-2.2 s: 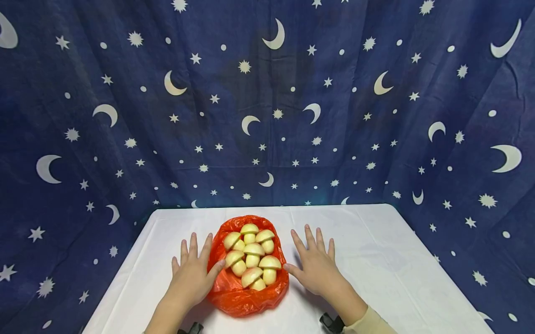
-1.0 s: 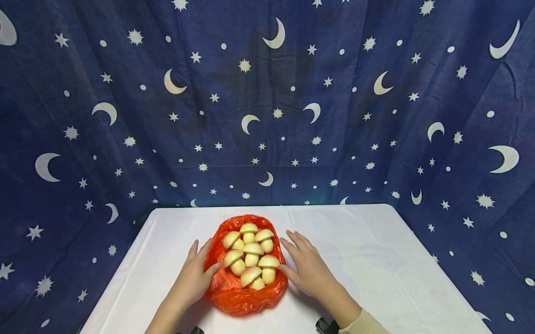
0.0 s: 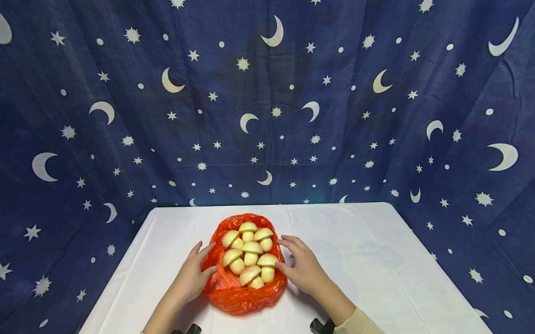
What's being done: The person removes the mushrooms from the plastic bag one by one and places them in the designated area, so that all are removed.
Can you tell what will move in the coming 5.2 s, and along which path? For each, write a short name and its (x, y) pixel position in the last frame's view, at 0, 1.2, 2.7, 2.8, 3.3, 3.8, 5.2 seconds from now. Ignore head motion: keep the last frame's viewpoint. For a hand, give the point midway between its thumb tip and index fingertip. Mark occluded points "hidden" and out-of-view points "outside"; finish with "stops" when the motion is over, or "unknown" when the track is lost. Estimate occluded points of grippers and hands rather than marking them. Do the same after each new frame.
right hand: (278, 254) (270, 257) (268, 260) (268, 260) (267, 261) (267, 261) (272, 255)

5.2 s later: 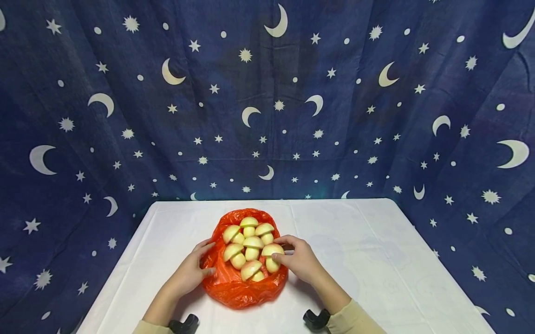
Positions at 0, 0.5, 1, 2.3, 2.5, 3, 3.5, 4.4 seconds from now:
pale yellow toy mushroom: (273, 256) (274, 255) (275, 255) (283, 237) (285, 236) (291, 234) (294, 231) (295, 226)
right hand: (273, 251) (274, 251) (276, 250) (284, 233) (286, 231) (292, 229) (295, 226) (298, 220)

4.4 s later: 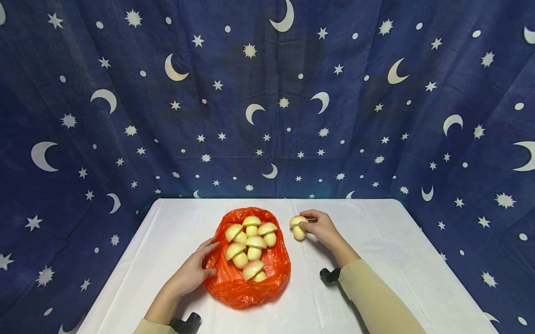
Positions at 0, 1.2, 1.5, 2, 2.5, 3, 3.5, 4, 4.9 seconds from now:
right hand: (301, 220) (308, 219) (309, 219) (312, 219) (307, 221) (293, 227) (282, 230) (278, 229) (274, 228)

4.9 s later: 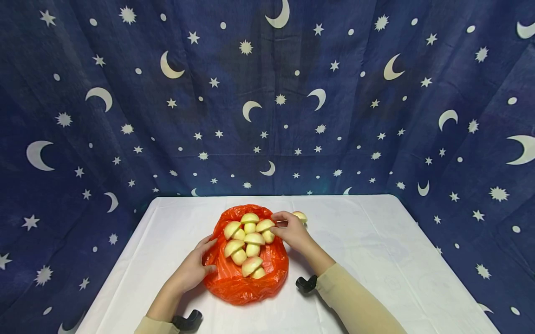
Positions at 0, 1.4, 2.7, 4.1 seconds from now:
pale yellow toy mushroom: (266, 229) (266, 230) (268, 229) (281, 220)
right hand: (272, 224) (265, 226) (269, 224) (283, 215)

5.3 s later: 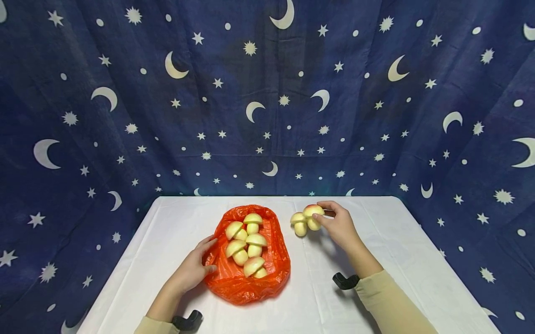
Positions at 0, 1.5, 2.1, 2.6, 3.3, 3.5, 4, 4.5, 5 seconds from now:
pale yellow toy mushroom: (313, 215) (321, 223) stops
right hand: (317, 211) (325, 218) (323, 220) (323, 219) (324, 219) (325, 219) (328, 217) (326, 212) (318, 213)

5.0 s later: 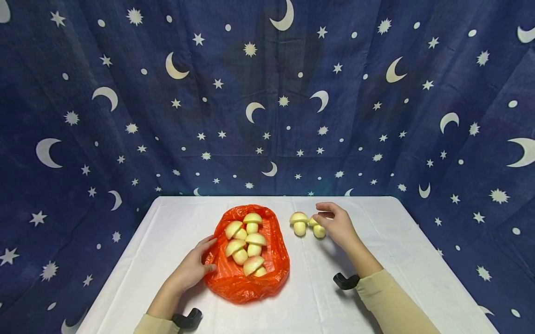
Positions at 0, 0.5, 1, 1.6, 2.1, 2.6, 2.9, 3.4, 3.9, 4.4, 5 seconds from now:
right hand: (317, 212) (306, 217) (293, 224) (278, 237) (269, 245) (264, 249) (263, 251) (258, 259) (256, 261) stops

